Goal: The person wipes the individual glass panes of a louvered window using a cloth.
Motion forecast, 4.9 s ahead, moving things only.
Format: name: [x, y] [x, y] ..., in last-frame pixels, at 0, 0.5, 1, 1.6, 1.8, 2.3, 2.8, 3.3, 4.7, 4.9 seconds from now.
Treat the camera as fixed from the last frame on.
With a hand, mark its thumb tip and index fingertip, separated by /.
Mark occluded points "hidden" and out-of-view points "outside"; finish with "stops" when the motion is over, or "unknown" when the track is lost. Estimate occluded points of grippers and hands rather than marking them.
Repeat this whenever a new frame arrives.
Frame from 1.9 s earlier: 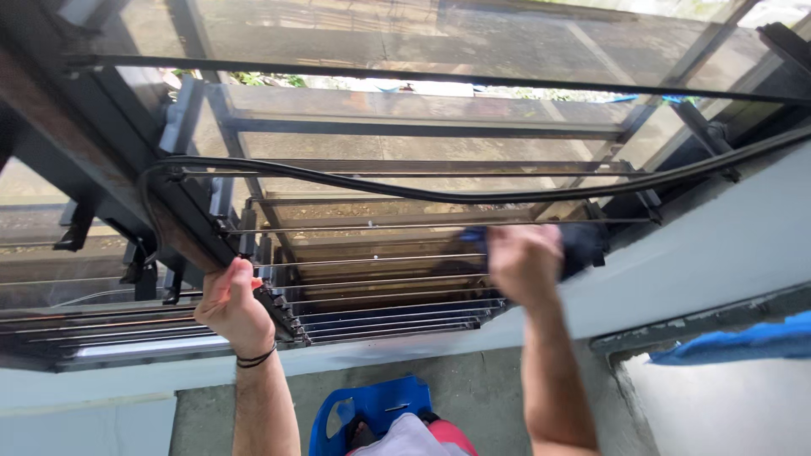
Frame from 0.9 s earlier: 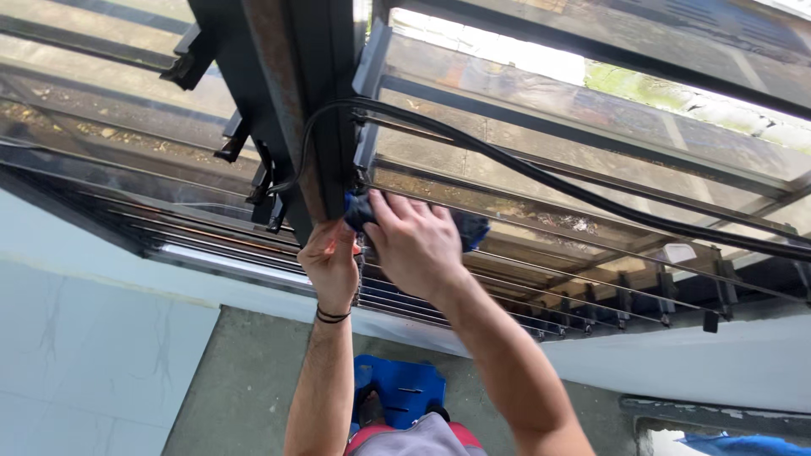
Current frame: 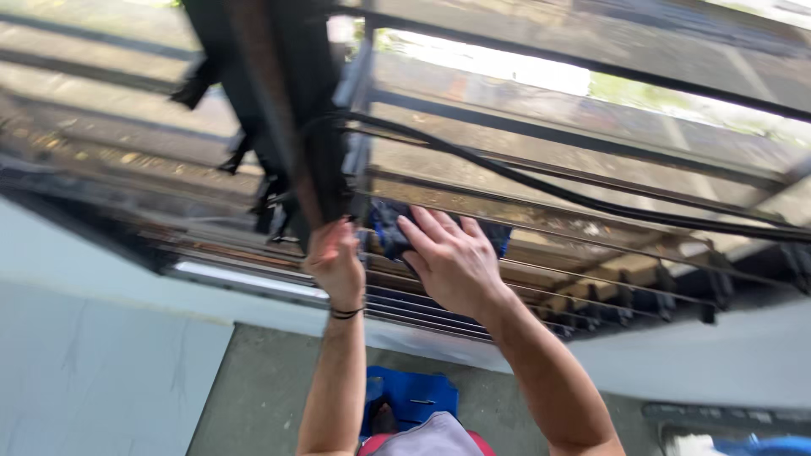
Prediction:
black and blue cloth: [441, 233] [579, 267] [634, 283] [430, 225] [566, 265] [603, 288] [418, 249] [608, 300] [617, 314] [624, 309]
left hand: [346, 227]/[347, 222] [336, 226]/[344, 224] [334, 221]/[340, 220] [330, 222]/[336, 221] [331, 225]/[337, 220] [342, 236]/[345, 235] [349, 245]/[355, 235] [356, 245]/[358, 237] [346, 242]/[349, 242] [351, 247]/[353, 242]
right hand: [411, 255]/[410, 218] [539, 253]/[540, 251] [594, 262]/[581, 277] [402, 233]/[410, 210] [539, 264]/[534, 247] [563, 301]/[574, 278] [372, 240]/[379, 227] [565, 274]/[563, 287] [582, 312]/[588, 294] [575, 293]/[585, 275]

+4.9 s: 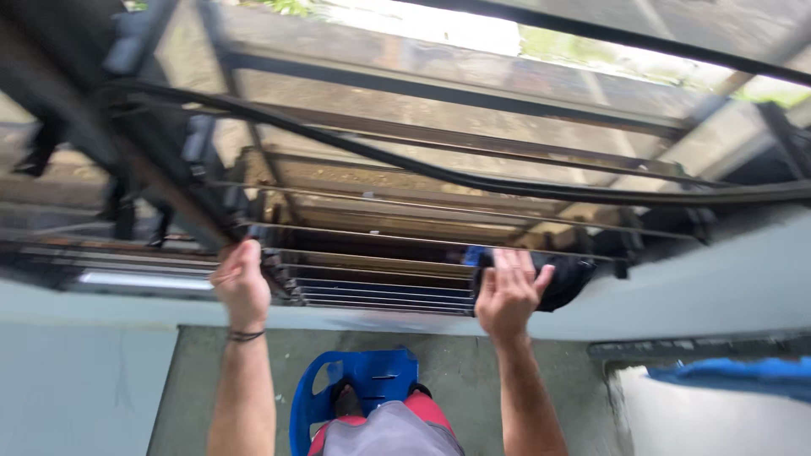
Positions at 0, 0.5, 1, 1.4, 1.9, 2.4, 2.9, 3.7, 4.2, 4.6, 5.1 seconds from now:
black and blue cloth: [535, 276] [307, 254] [529, 276] [349, 250] [465, 250] [542, 262] [417, 251] [538, 281] [485, 334] [336, 268] [331, 263]
left hand: [249, 246]/[254, 240] [260, 246]/[266, 238] [253, 247]/[256, 237] [241, 245]/[246, 237] [239, 240]/[250, 239] [245, 242]/[257, 244] [244, 244]/[254, 241] [255, 247]/[261, 238] [262, 284]/[264, 276] [242, 281]/[262, 269] [272, 267]/[285, 262]
right hand: [489, 266]/[496, 246] [261, 264]/[259, 235] [506, 255]/[504, 254] [309, 258]/[310, 231] [431, 241]/[426, 251] [488, 231]/[502, 241] [385, 253]/[379, 243] [513, 313]/[530, 291] [474, 348]/[488, 320] [288, 274]/[303, 251] [275, 254]/[290, 242]

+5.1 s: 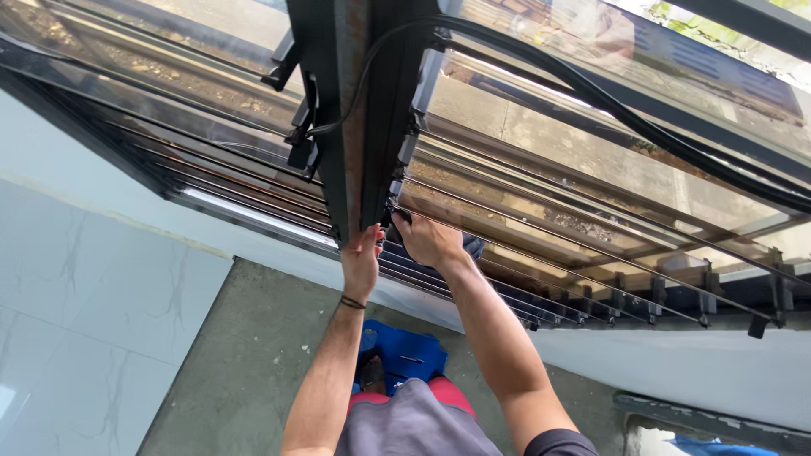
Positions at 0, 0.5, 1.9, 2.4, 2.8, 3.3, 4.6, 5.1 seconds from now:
black and blue cloth: [441, 241] [455, 250] [431, 224] [513, 263] [433, 238] [440, 240] stops
left hand: [371, 228]/[380, 227] [379, 223]/[377, 218] [381, 218]/[382, 211] [381, 218]/[381, 210] [380, 219]/[384, 209] [378, 218]/[379, 211] [352, 210]/[366, 211] [343, 209]/[371, 209]
right hand: [393, 218]/[404, 210] [417, 233]/[424, 232] [385, 209]/[398, 197] [476, 255]/[489, 238] [394, 246]/[395, 209] [409, 257]/[414, 222] [398, 253]/[410, 215] [406, 259]/[411, 219]

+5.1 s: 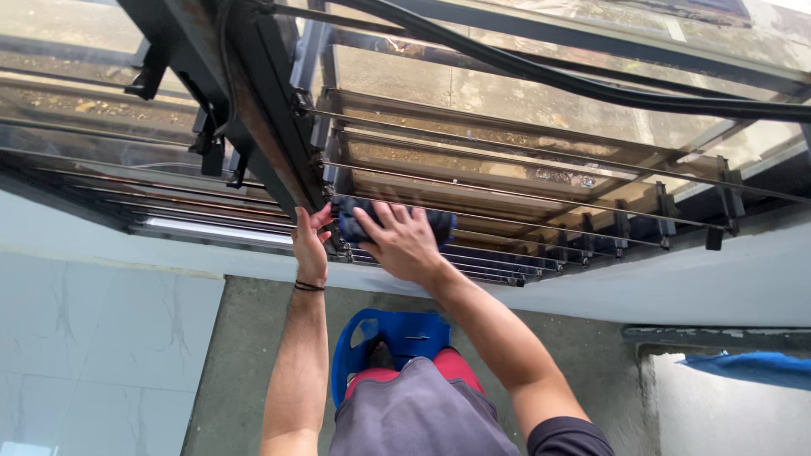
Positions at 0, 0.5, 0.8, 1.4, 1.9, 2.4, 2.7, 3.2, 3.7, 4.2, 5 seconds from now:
black and blue cloth: [395, 223] [407, 231] [560, 258] [564, 330] [598, 315] [714, 180] [637, 177] [616, 219] [652, 250] [360, 171] [572, 223]
left hand: [296, 211]/[328, 205] [321, 204]/[327, 204] [332, 205]/[328, 206] [329, 214]/[326, 212] [320, 238]/[304, 232] [348, 199]/[328, 178] [357, 188]/[337, 163] [308, 189]/[296, 167] [307, 174]/[301, 169] [304, 184]/[297, 177] [305, 178]/[302, 178]
right hand: [364, 247]/[360, 208] [373, 254]/[369, 216] [517, 263]/[532, 235] [585, 332]/[566, 314] [628, 342]/[597, 308] [632, 195]/[663, 160] [582, 193]/[596, 163] [561, 209]/[574, 191] [591, 205]/[602, 212] [298, 180]/[309, 133] [520, 197]/[527, 207]

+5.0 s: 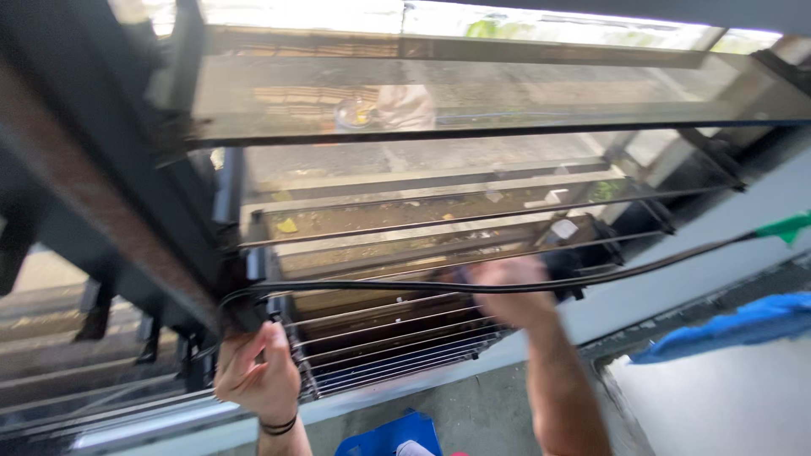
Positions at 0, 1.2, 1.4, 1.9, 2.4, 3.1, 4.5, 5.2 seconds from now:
black and blue cloth: [517, 279] [444, 272] [606, 262] [569, 377] [565, 269] [568, 278] [325, 314] [421, 305]
left hand: [271, 327]/[269, 327] [197, 323]/[202, 312] [196, 320]/[197, 308] [309, 396]/[308, 392] [352, 368]/[348, 361] [307, 361]/[305, 356] [209, 358]/[252, 320] [230, 346]/[259, 355]
right hand: [467, 271]/[476, 276] [402, 302]/[406, 256] [558, 274]/[567, 240] [612, 361]/[576, 347] [525, 283]/[534, 254] [500, 271]/[512, 270] [314, 360]/[274, 302] [398, 331]/[389, 297]

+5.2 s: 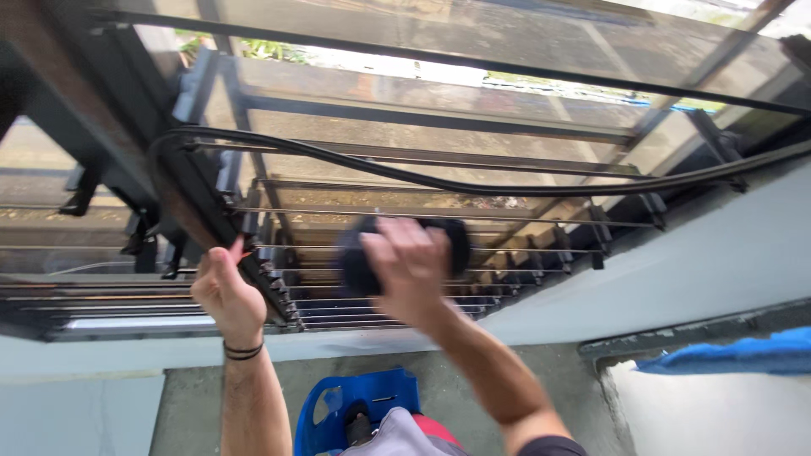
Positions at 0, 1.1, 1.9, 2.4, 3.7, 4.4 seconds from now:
black and blue cloth: [403, 255] [431, 272] [324, 268] [333, 262] [553, 277] [398, 259]
left hand: [215, 253]/[244, 271] [263, 266]/[260, 260] [263, 268]/[263, 262] [267, 264]/[266, 256] stops
right hand: [378, 277]/[370, 237] [381, 271]/[387, 250] [269, 255]/[291, 255] [292, 259]/[304, 256] [525, 249]/[527, 242] [365, 267]/[364, 245]

